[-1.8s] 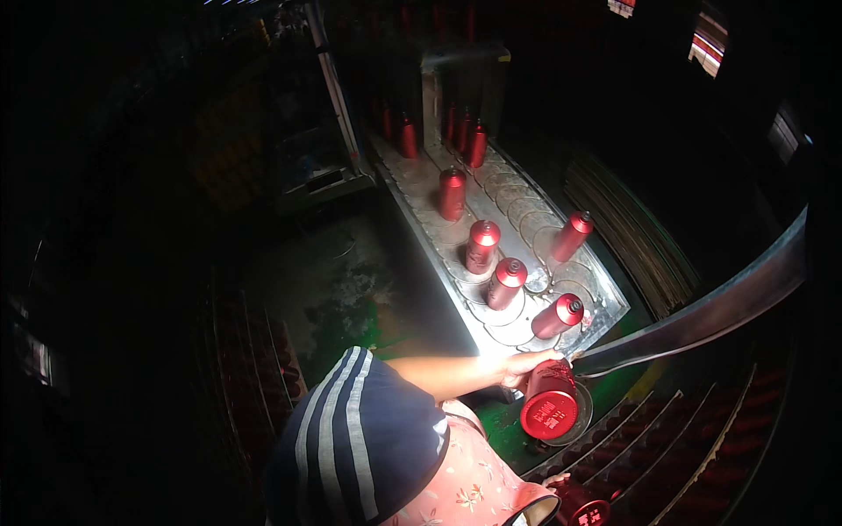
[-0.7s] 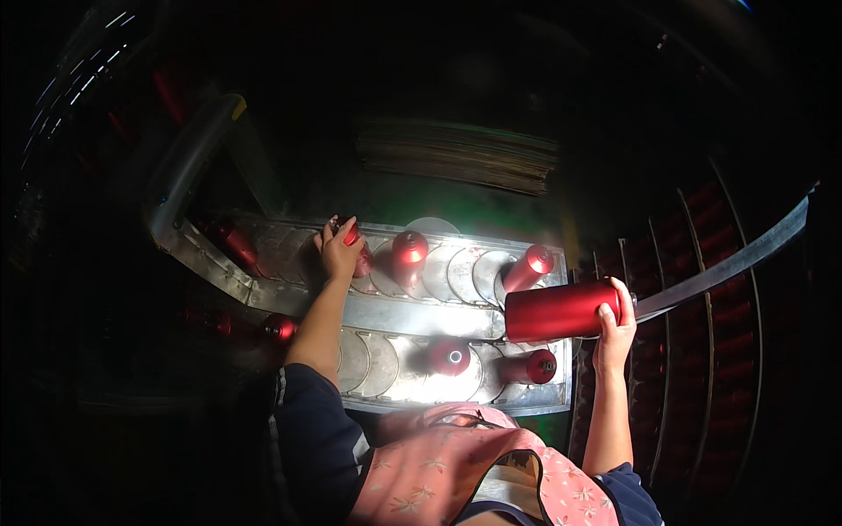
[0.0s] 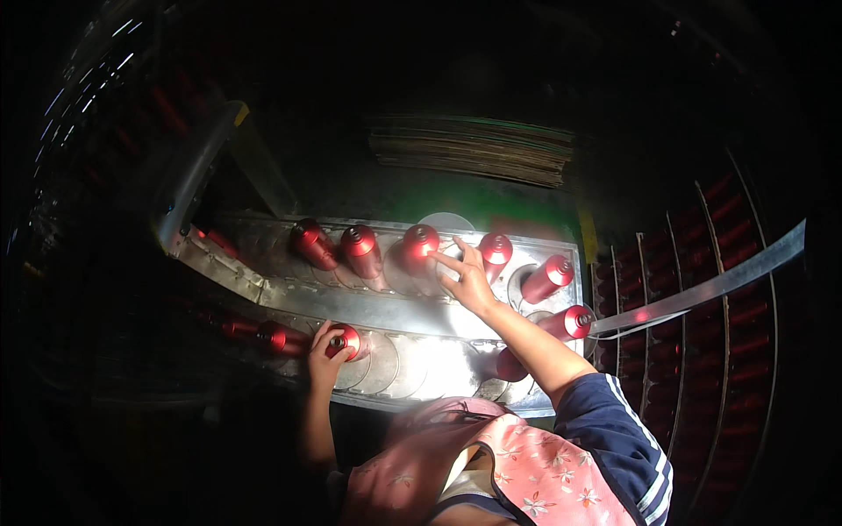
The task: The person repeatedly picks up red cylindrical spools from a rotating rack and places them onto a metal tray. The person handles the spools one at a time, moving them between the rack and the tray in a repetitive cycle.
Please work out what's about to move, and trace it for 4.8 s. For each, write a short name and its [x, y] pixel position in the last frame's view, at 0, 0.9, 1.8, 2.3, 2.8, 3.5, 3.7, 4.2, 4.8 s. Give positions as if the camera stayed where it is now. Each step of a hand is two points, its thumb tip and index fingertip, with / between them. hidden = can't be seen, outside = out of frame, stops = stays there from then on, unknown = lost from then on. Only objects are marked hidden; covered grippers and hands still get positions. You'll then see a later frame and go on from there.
red metallic bottle: hidden hidden [796, 368] [794, 366] [792, 359] [667, 285] [657, 273] [659, 266] [611, 385]
red metallic bottle: hidden hidden hidden hidden hidden [737, 316] [719, 304] [712, 307] [634, 443]
left hand: [348, 350]/[339, 333] [746, 364]/[753, 360] unknown
right hand: [441, 279]/[434, 255] [706, 476]/[711, 471] unknown

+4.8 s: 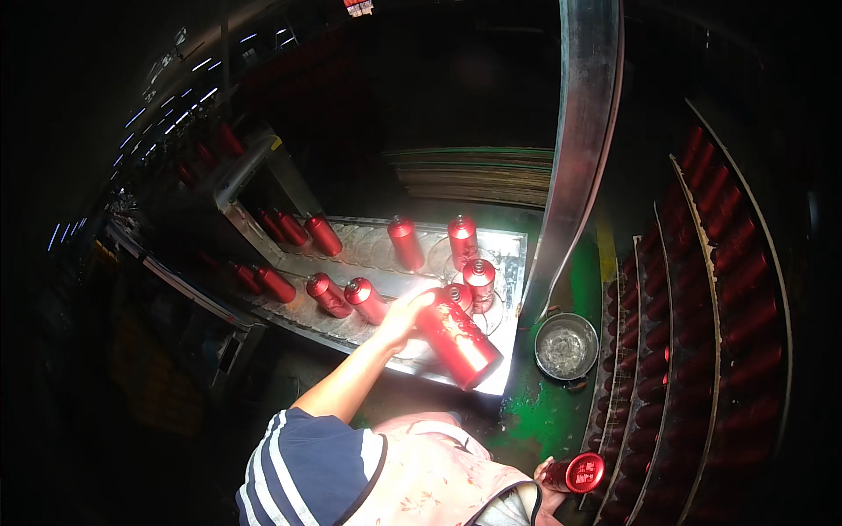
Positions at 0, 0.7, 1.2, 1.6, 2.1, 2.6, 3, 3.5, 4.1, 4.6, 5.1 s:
red metallic bottle: [457, 339] [327, 227] [343, 230] [320, 223] [300, 218] hidden hidden hidden hidden hidden hidden
red metallic bottle: [574, 473] [415, 283] [332, 235] [328, 221] [325, 220] hidden hidden hidden hidden hidden hidden
red metallic bottle: hidden hidden hidden hidden hidden hidden hidden hidden hidden [741, 271] [630, 262]
left hand: [432, 295]/[439, 287] [332, 224]/[328, 210] [356, 235]/[357, 221] [329, 224]/[325, 216] [360, 232]/[362, 223] [607, 318]/[618, 319] unknown
right hand: [577, 470]/[562, 456] [479, 279]/[493, 265] [366, 252]/[365, 234] [345, 239]/[340, 224] [415, 299]/[418, 287] [627, 483]/[635, 472] unknown

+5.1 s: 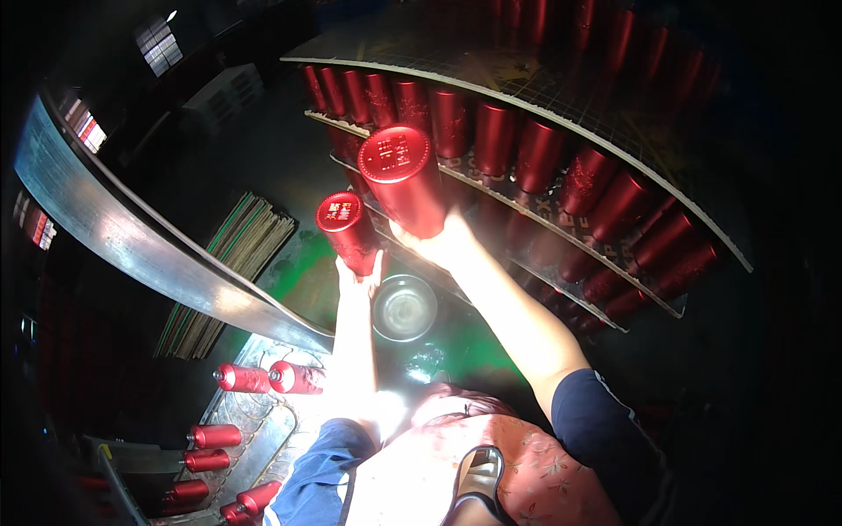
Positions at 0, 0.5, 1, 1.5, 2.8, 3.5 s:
red metallic bottle: [349, 231] [335, 235] [400, 383] [192, 482] hidden hidden
red metallic bottle: [405, 180] [400, 199] [516, 325] [471, 377] hidden hidden
left hand: [336, 248]/[359, 242] [334, 243]/[360, 236] [349, 376]/[358, 365] [171, 485]/[159, 483] [334, 414]/[339, 409] [681, 39]/[676, 17]
right hand: [431, 180]/[403, 183] [419, 204]/[390, 212] [512, 324]/[486, 329] [472, 356]/[453, 348] [493, 421]/[487, 411] [782, 309]/[792, 283]

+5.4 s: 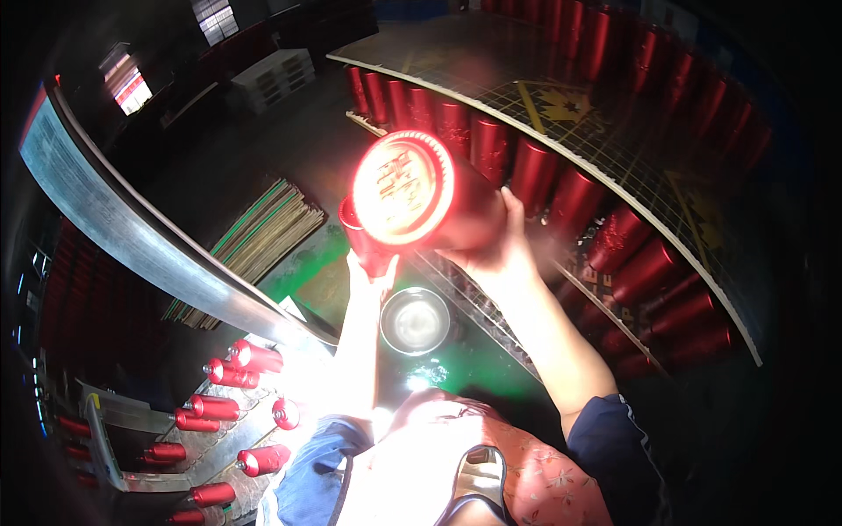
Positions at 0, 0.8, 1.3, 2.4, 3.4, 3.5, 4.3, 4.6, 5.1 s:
red metallic bottle: [366, 239] [380, 349] [286, 489] [221, 473] hidden hidden hidden hidden hidden
red metallic bottle: [428, 195] [488, 285] [386, 362] [207, 379] hidden hidden hidden hidden hidden
left hand: [352, 242]/[375, 236] [322, 360]/[341, 343] [254, 509]/[251, 498] [226, 497]/[220, 492] outside outside unknown
right hand: [506, 183]/[457, 177] [443, 290]/[423, 300] [356, 373]/[344, 388] [204, 378]/[192, 364] outside outside unknown

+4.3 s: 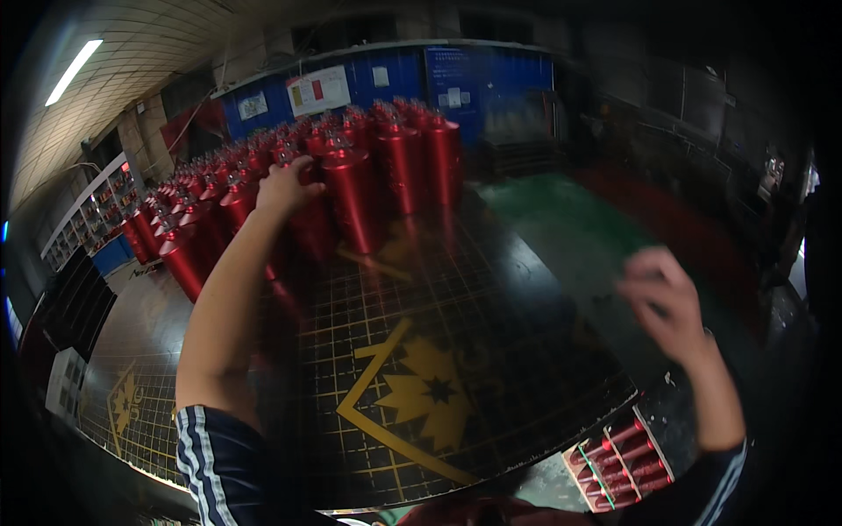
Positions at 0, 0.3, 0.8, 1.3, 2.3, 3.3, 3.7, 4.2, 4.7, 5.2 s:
red metallic bottle: [308, 218] [294, 245] [257, 335] [268, 323] outside outside hidden hidden hidden hidden
red metallic bottle: [443, 162] [443, 162] [435, 167] [486, 195] outside outside outside hidden hidden hidden
left hand: [320, 188]/[308, 159] [296, 224]/[289, 182] [265, 333]/[242, 270] [268, 303]/[252, 248] outside outside unknown
right hand: [639, 302]/[621, 286] [451, 150]/[436, 124] [421, 151]/[417, 130] [508, 179]/[507, 143] outside [403, 522]/outside outside unknown

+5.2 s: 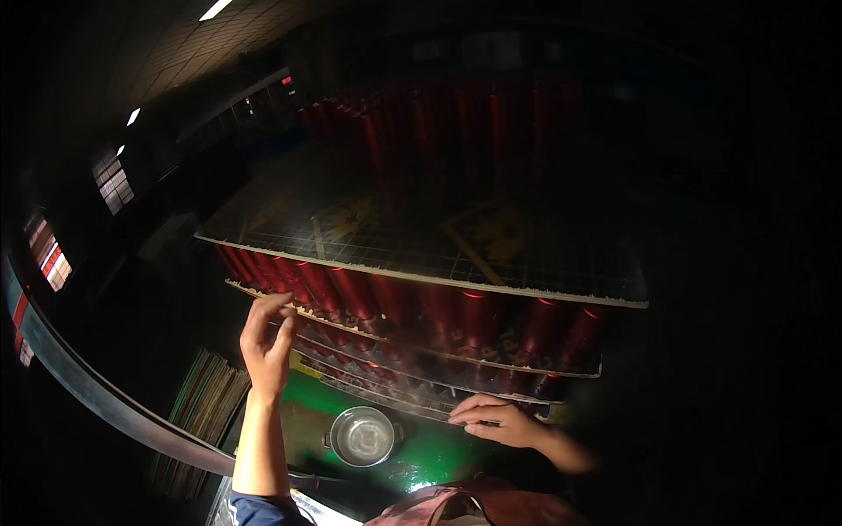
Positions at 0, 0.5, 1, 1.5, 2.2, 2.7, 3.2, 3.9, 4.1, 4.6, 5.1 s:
red metallic bottle: hidden [423, 130] [431, 130] [411, 135] [266, 350] [277, 370] [288, 410] outside outside outside hidden
red metallic bottle: [507, 125] [507, 125] [507, 125] [503, 135] [317, 280] [295, 316] [370, 370] [367, 508] outside outside hidden
left hand: [290, 319]/[289, 300] [432, 101]/[427, 83] [447, 112]/[440, 92] [420, 134]/[416, 107] [210, 344]/[226, 337] [278, 383]/[295, 374] [281, 417]/[299, 410] outside outside outside [300, 434]/[303, 426]
right hand: [467, 432]/[450, 423] [637, 325]/[632, 310] [496, 104]/[498, 85] [504, 122]/[502, 100] [389, 227]/[376, 212] [317, 325]/[291, 332] [363, 378]/[338, 381] [370, 483]/[360, 474] [234, 522]/[223, 505] outside [439, 455]/[427, 448]

